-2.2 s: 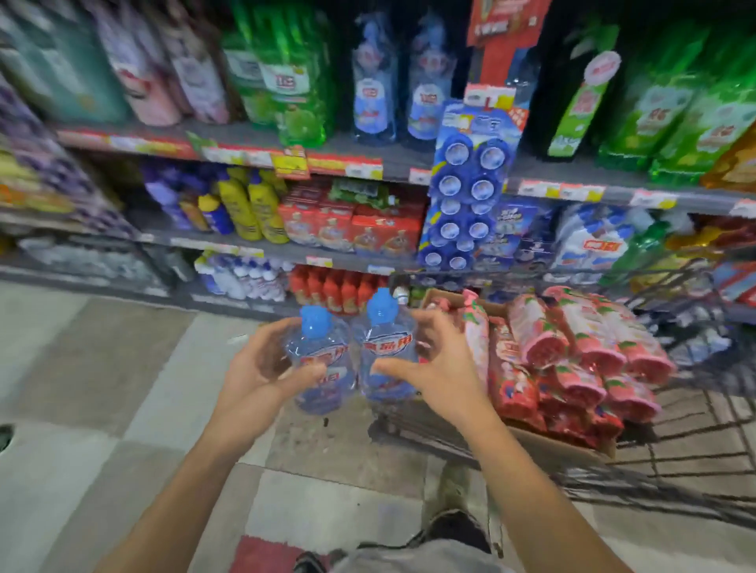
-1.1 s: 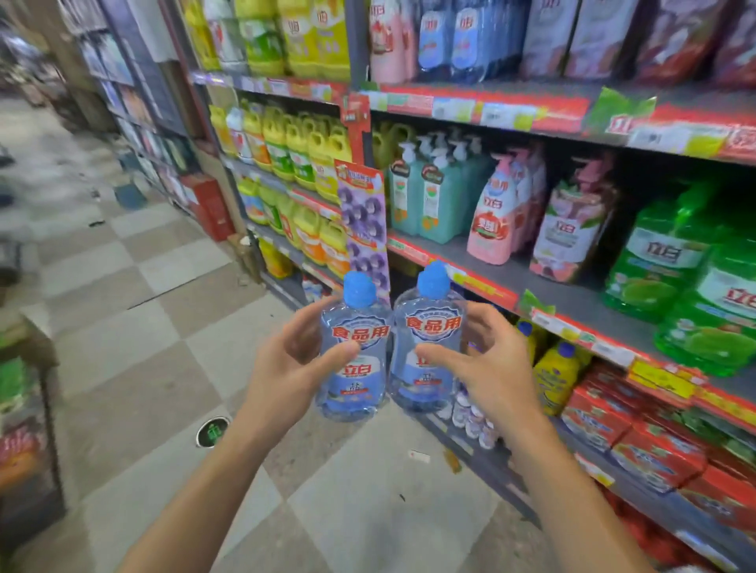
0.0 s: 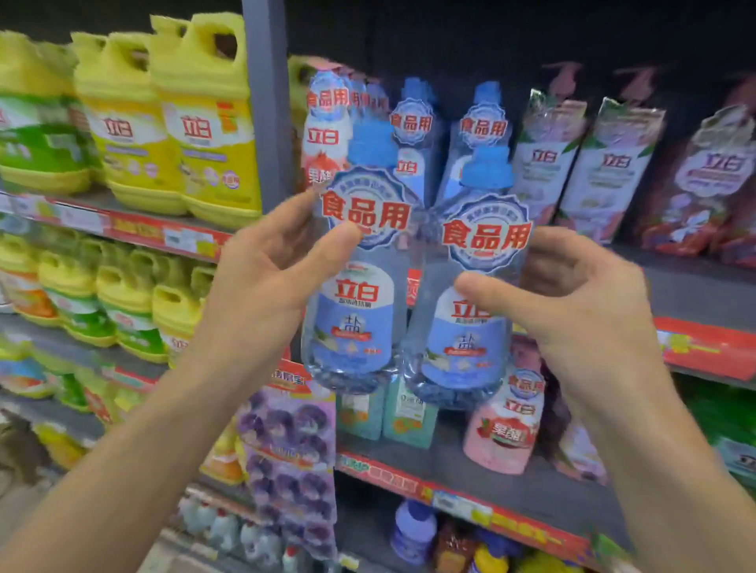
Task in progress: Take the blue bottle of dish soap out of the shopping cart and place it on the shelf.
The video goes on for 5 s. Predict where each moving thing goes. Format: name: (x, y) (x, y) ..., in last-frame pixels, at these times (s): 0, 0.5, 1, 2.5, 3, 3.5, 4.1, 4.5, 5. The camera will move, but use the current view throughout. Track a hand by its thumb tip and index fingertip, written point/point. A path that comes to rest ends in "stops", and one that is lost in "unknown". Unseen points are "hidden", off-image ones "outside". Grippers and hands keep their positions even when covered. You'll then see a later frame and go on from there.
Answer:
blue dish soap bottle: (360, 266) (398, 141) (408, 168) (403, 167) stops
blue dish soap bottle: (469, 284) (487, 152) (479, 179) (475, 176) (477, 177) (475, 178) (471, 178) (466, 176) (464, 174)
left hand: (353, 233)/(357, 199) (394, 99)/(410, 91) (405, 133)/(413, 121) (428, 225)/(367, 165) (423, 219)/(370, 168) (421, 219)/(372, 172) (413, 270)/(380, 256) (414, 269)/(379, 270) (411, 268)/(378, 263)
right hand: (465, 286)/(488, 240) (487, 137)/(508, 115) (476, 165)/(495, 145) (436, 226)/(512, 185) (438, 230)/(508, 195) (437, 236)/(506, 201) (442, 237)/(510, 195) (438, 233)/(495, 200) (450, 236)/(504, 213)

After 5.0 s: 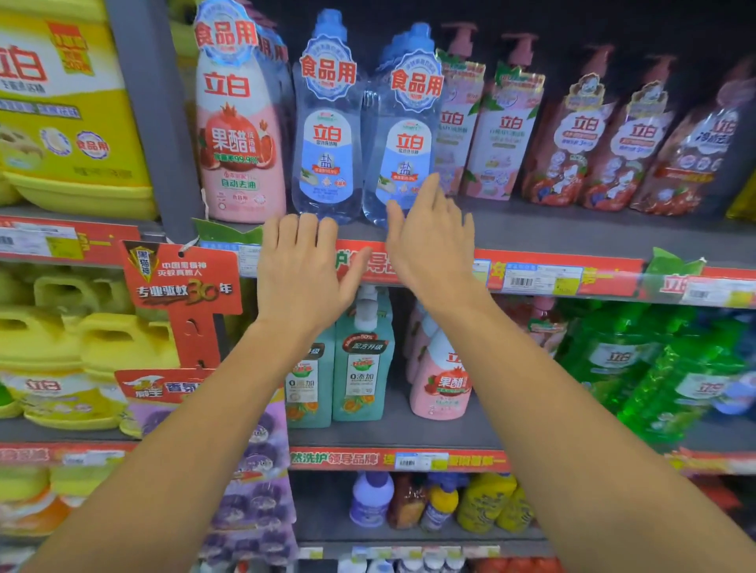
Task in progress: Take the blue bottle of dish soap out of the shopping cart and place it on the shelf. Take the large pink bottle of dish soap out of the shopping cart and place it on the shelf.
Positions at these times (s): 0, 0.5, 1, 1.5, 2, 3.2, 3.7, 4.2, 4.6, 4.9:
left hand: (357, 241)/(316, 240) (472, 356)/(455, 306) outside outside outside outside outside outside outside outside
right hand: (392, 202)/(439, 174) (484, 372)/(504, 316) outside outside outside outside outside outside outside outside

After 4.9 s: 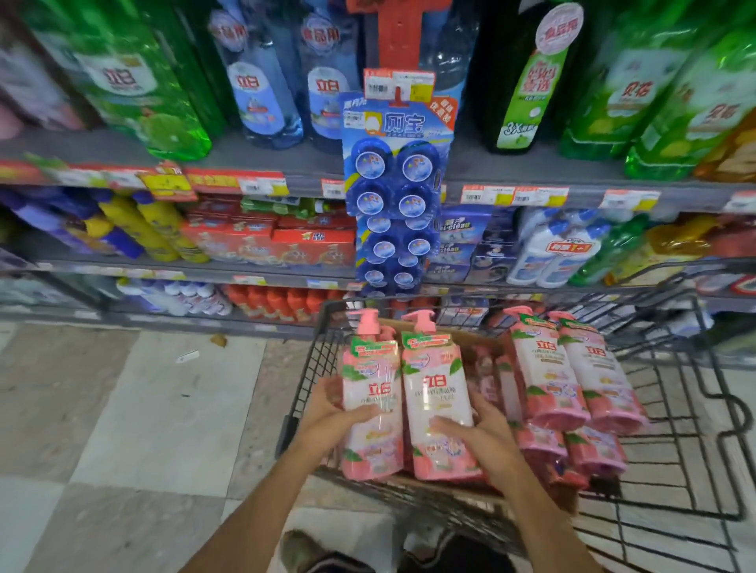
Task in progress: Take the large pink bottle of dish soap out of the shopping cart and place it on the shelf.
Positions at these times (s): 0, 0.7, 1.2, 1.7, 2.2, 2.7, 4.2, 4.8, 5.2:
large pink pump bottle of dish soap: (371, 399) (9, 428) outside outside outside outside outside outside outside
large pink pump bottle of dish soap: (436, 399) (202, 353) outside outside outside outside outside outside outside
left hand: (380, 415)/(350, 384) (2, 456)/(4, 406) outside outside outside outside outside outside outside
right hand: (430, 429)/(444, 392) (101, 459)/(156, 365) outside outside outside outside outside outside outside

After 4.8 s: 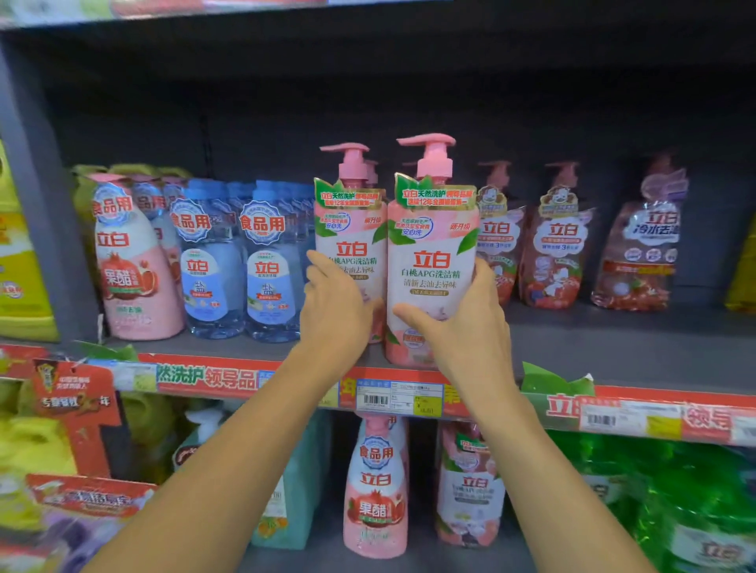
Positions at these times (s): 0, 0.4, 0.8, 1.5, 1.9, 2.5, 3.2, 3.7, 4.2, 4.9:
large pink pump bottle of dish soap: (352, 254) (357, 243) (358, 239) (360, 237) (356, 238) (356, 238) (356, 238) (356, 238) (356, 238) hidden
large pink pump bottle of dish soap: (430, 260) (436, 259) (437, 258) (438, 262) (438, 261) (427, 245) (420, 239) (410, 242) (410, 242) hidden
left hand: (379, 293)/(307, 246) (382, 283)/(317, 243) (372, 280)/(320, 237) (384, 291)/(346, 258) (390, 333)/(359, 357) (388, 336)/(363, 356) (382, 340)/(357, 362) (396, 364)/(366, 346) outside/(489, 551) unknown
right hand: (395, 307)/(458, 264) (403, 304)/(464, 260) (407, 304)/(469, 259) (414, 308)/(471, 272) (409, 308)/(469, 277) (406, 287)/(457, 264) (415, 290)/(464, 257) (409, 356)/(429, 324) outside unknown

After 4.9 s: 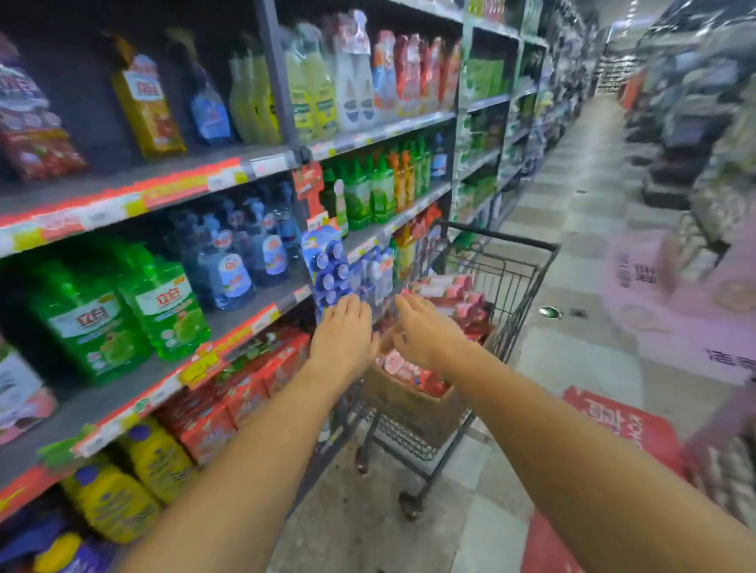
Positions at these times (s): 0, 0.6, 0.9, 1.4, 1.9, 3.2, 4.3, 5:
large pink pump bottle of dish soap: hidden (435, 305) (435, 305) (435, 305) (424, 313) (436, 336) (374, 402) (44, 484)
large pink pump bottle of dish soap: hidden (443, 289) (443, 289) (443, 289) (439, 292) (452, 309) (390, 344) (146, 367)
left hand: (377, 328)/(362, 302) (466, 310)/(452, 298) (460, 292)/(448, 282) (443, 277)/(433, 271) (442, 280)/(428, 284) (454, 290)/(445, 300) (442, 346)/(413, 346) (198, 385)/(98, 399)
right hand: (393, 327)/(397, 289) (486, 314)/(492, 298) (482, 293)/(482, 283) (458, 276)/(459, 267) (444, 274)/(447, 272) (462, 288)/(456, 289) (439, 324)/(410, 305) (215, 353)/(172, 312)

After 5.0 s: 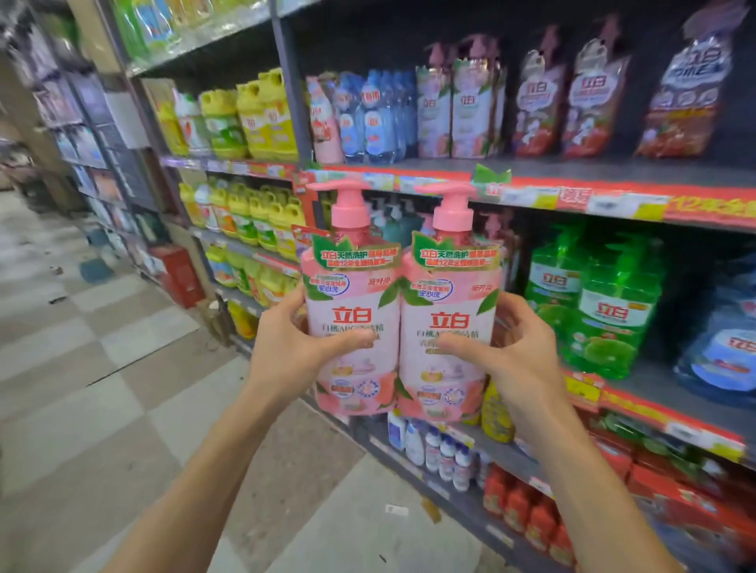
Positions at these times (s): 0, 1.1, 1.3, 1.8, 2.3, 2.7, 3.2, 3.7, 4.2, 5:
large pink pump bottle of dish soap: (352, 313) (357, 98) (369, 86) (393, 103) (394, 108) (396, 107) (401, 110) (414, 105) stops
large pink pump bottle of dish soap: (446, 319) (424, 99) (433, 85) (456, 102) (458, 112) (449, 107) (452, 108) (453, 108) (457, 109) (461, 105)
left hand: (373, 340)/(349, 294) (363, 104)/(365, 91) (372, 87)/(375, 76) (396, 104)/(401, 90) (396, 113)/(389, 90) (405, 116)/(385, 98) (420, 136)/(383, 111) (431, 134)/(396, 113) (431, 137)/(400, 116) (419, 156)/(407, 181)
right hand: (439, 348)/(469, 298) (403, 111)/(430, 90) (408, 94)/(439, 73) (432, 111)/(458, 92) (437, 118)/(470, 97) (418, 129)/(449, 101) (420, 139)/(459, 114) (425, 142)/(457, 117) (432, 145)/(464, 123) (437, 144)/(473, 123)

